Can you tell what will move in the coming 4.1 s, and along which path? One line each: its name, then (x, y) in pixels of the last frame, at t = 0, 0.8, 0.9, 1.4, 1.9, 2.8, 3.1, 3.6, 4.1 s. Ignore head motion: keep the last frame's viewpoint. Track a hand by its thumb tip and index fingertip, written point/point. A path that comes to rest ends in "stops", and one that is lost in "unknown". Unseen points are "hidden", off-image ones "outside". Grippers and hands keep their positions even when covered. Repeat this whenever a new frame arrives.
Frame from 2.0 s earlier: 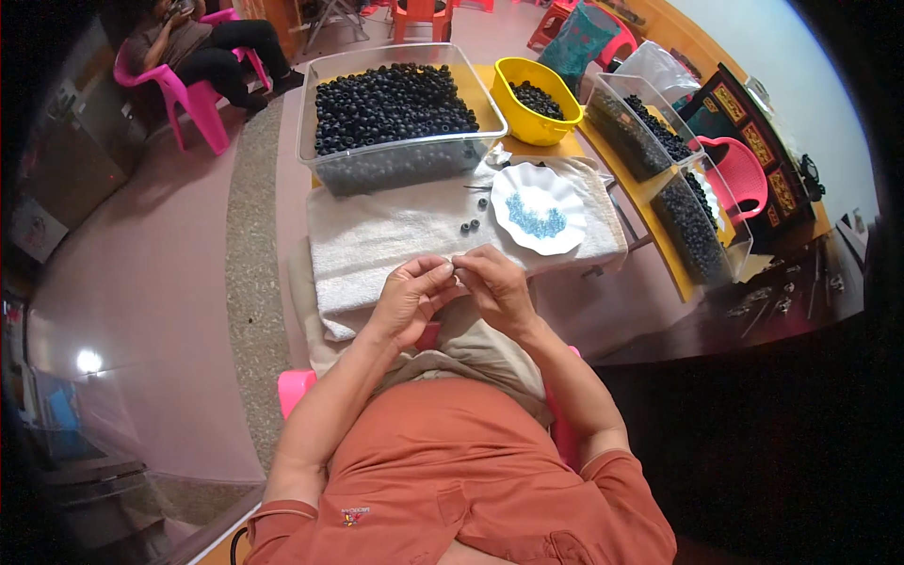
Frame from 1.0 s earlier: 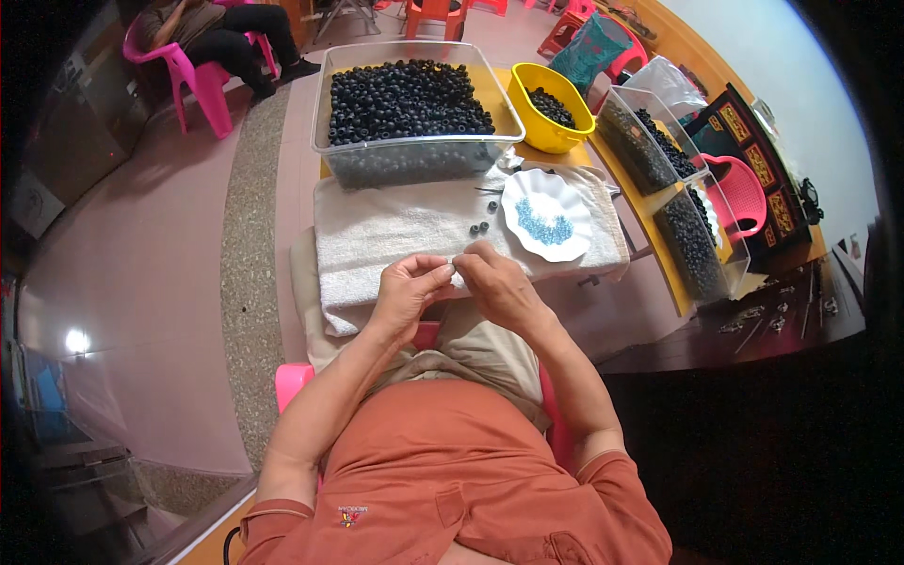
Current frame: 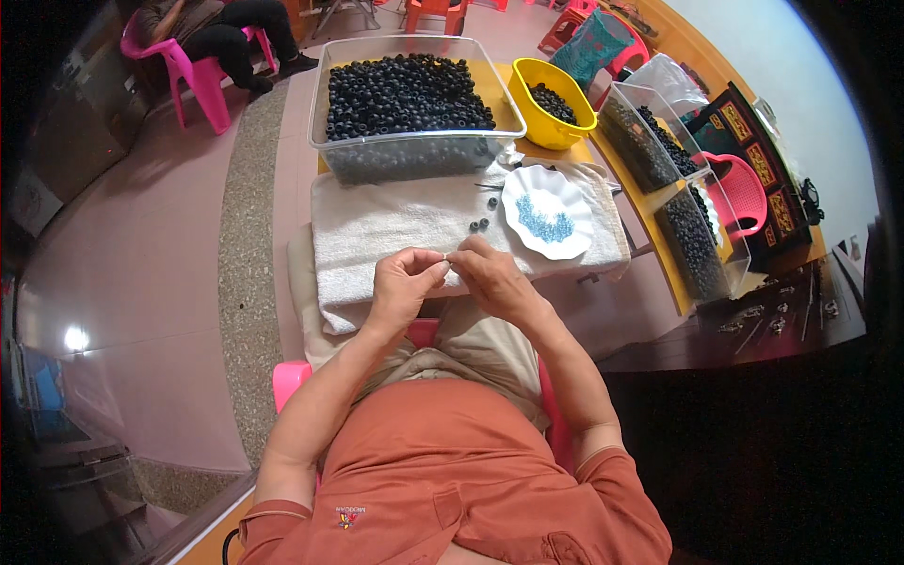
left hand: (445, 265)/(444, 261) (441, 232)/(439, 224) (441, 234)/(439, 224) (441, 242)/(439, 239) (444, 255)/(442, 253) (438, 250)/(437, 246) stops
right hand: (462, 277)/(453, 259) (473, 245)/(472, 237) (469, 241)/(466, 233) (454, 248)/(449, 236) (456, 262)/(454, 254) (565, 221)/(564, 214) (579, 211)/(576, 204) (574, 210)/(565, 208) (560, 214)/(552, 205)

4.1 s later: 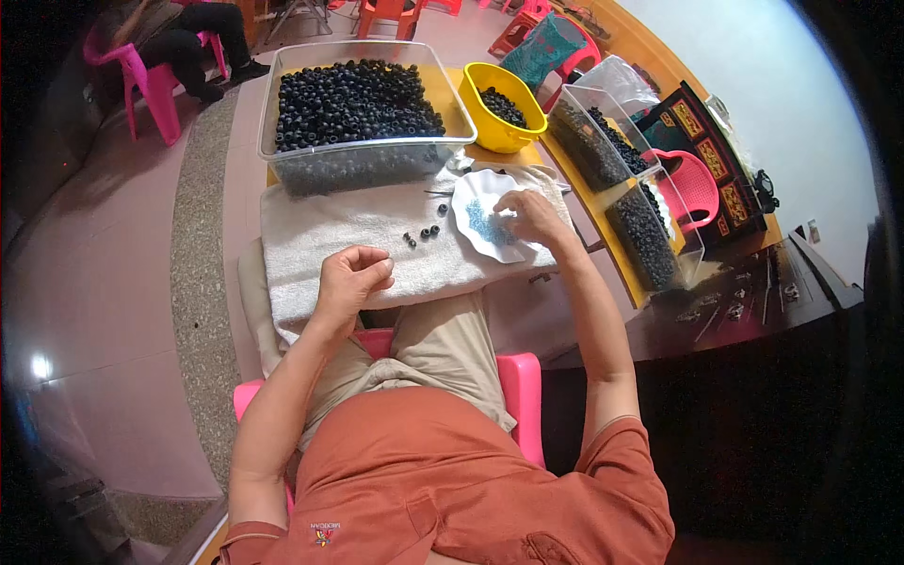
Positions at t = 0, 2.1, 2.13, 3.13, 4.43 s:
left hand: (388, 263)/(386, 259) (415, 275)/(422, 280) (415, 275)/(422, 280) (415, 277)/(421, 272) (413, 279)/(414, 273)
right hand: (509, 216)/(501, 207) (432, 275)/(432, 268) (432, 275)/(431, 268) (433, 276)/(432, 273) (427, 277)/(423, 274)

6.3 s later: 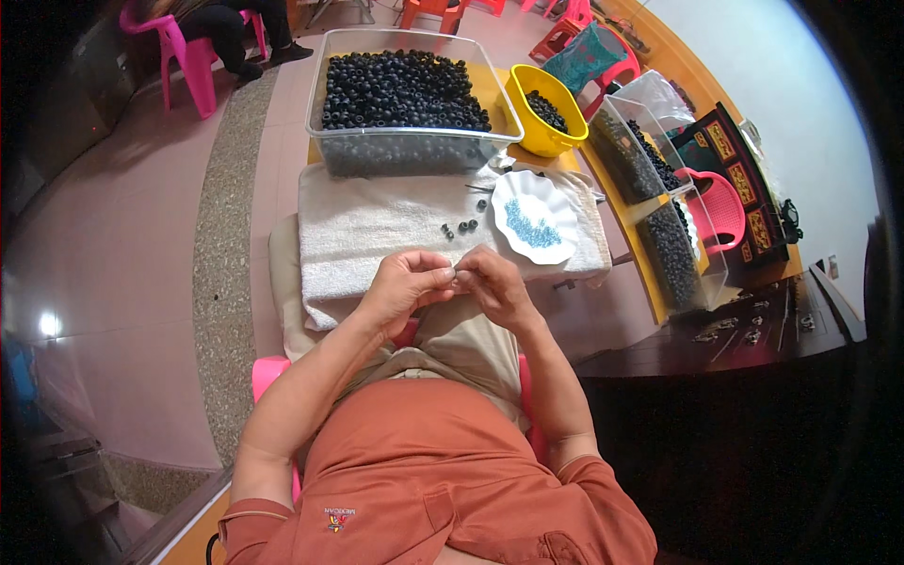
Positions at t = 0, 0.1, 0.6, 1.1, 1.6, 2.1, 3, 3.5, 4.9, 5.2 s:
small black bead piece: (451, 234) (451, 234) (451, 234) (451, 234) (452, 234) (453, 233) hidden hidden (453, 258) (450, 258)
left hand: (447, 266)/(447, 265) (450, 272)/(450, 270) (440, 260)/(442, 258) (429, 250)/(429, 246) stops
right hand: (463, 275)/(465, 271) (463, 279)/(462, 276) (454, 278)/(449, 258) (463, 248)/(464, 239) (457, 239)/(458, 234) (461, 244)/(458, 235) (462, 247)/(459, 237) (458, 250)/(460, 240) (463, 259)/(459, 249) (459, 261)/(455, 251)

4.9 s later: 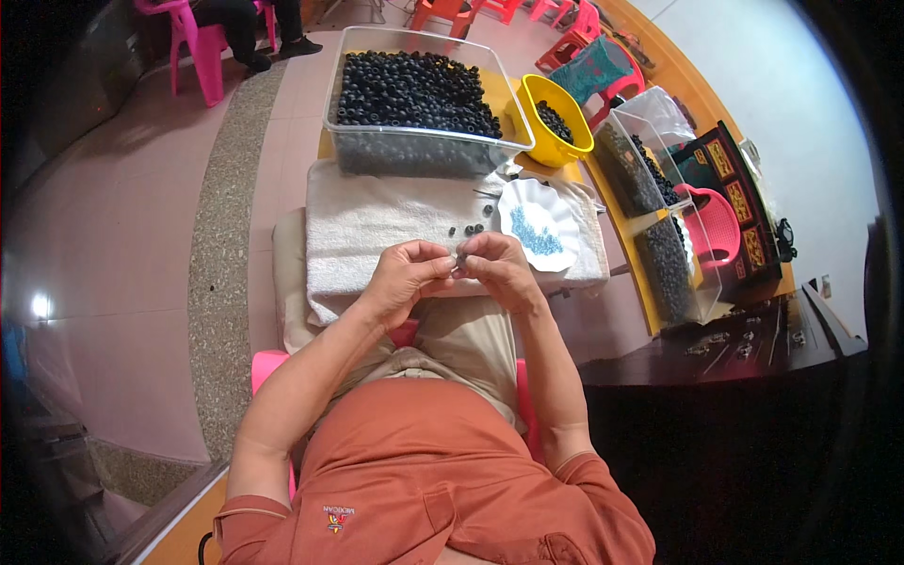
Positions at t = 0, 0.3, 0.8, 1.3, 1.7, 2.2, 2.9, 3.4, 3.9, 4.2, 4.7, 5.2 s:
small black bead piece: (460, 260) (458, 260) (457, 261) (453, 259) (448, 249) hidden hidden hidden hidden (444, 252) (445, 256) hidden
left hand: (448, 260)/(448, 256) (448, 261)/(448, 257) (449, 261)/(448, 258) (445, 258)/(445, 256) (438, 252)/(437, 250) (432, 249)/(431, 244) (435, 248)/(435, 245) (438, 251)/(437, 250) stops
right hand: (469, 262)/(465, 252) (465, 263)/(461, 253) (462, 268)/(461, 262) (457, 265)/(455, 258) (449, 260)/(448, 249) (441, 259)/(445, 242) (445, 258)/(452, 234) (445, 261)/(453, 239) (442, 264)/(451, 238) (443, 261)/(452, 241) (445, 269)/(449, 249) (569, 180)/(569, 175)

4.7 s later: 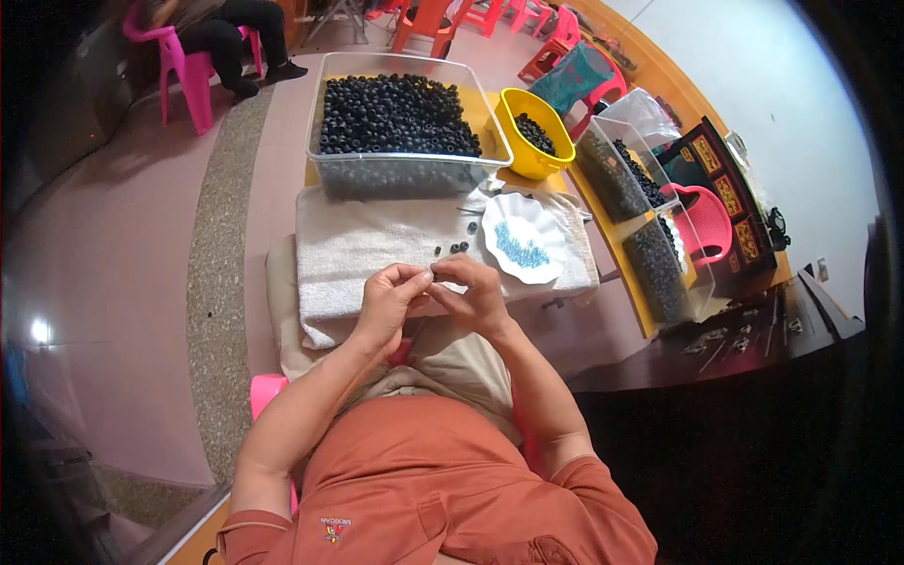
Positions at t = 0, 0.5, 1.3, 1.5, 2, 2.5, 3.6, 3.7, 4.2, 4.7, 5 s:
round black bead: hidden hidden hidden hidden (447, 176) (430, 262) (434, 267) stops
left hand: (426, 277)/(427, 275) (423, 276)/(423, 275) (423, 277)/(422, 277) (424, 276)/(423, 276) (422, 264)/(422, 263) (417, 259)/(424, 255) (426, 266)/(427, 264) stops
right hand: (432, 288)/(434, 268) (551, 192)/(550, 186) (447, 154)/(437, 140) (444, 150)/(441, 141) (447, 186)/(444, 176) (434, 271)/(426, 254) (435, 282)/(438, 267) (436, 281)/(437, 265) (438, 280)/(435, 261) (438, 282)/(442, 262) (440, 278)/(446, 265)

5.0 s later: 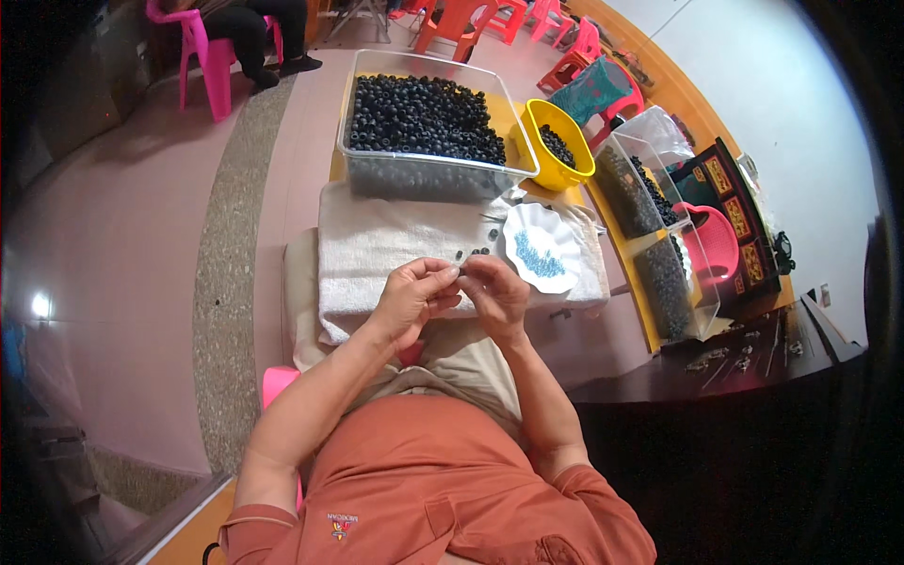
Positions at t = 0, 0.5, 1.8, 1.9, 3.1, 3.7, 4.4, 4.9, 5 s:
round black bead: (460, 271) (460, 273) (454, 280) (454, 280) (455, 282) (457, 284) (458, 287) (467, 289) (468, 289)
left hand: (450, 270)/(451, 271) (449, 271)/(452, 272) (447, 273)/(450, 274) (447, 274)/(450, 274) (448, 275)/(450, 275) (450, 277)/(451, 277) (453, 280)/(454, 279) (461, 290)/(463, 285) (461, 290)/(464, 284)
right hand: (462, 281)/(469, 269) (459, 288)/(465, 274) (563, 244)/(558, 238) (563, 246)/(558, 240) (549, 245)/(543, 241) (545, 241)/(547, 240) (548, 241)/(544, 238) (473, 289)/(469, 287) (474, 289)/(471, 287)

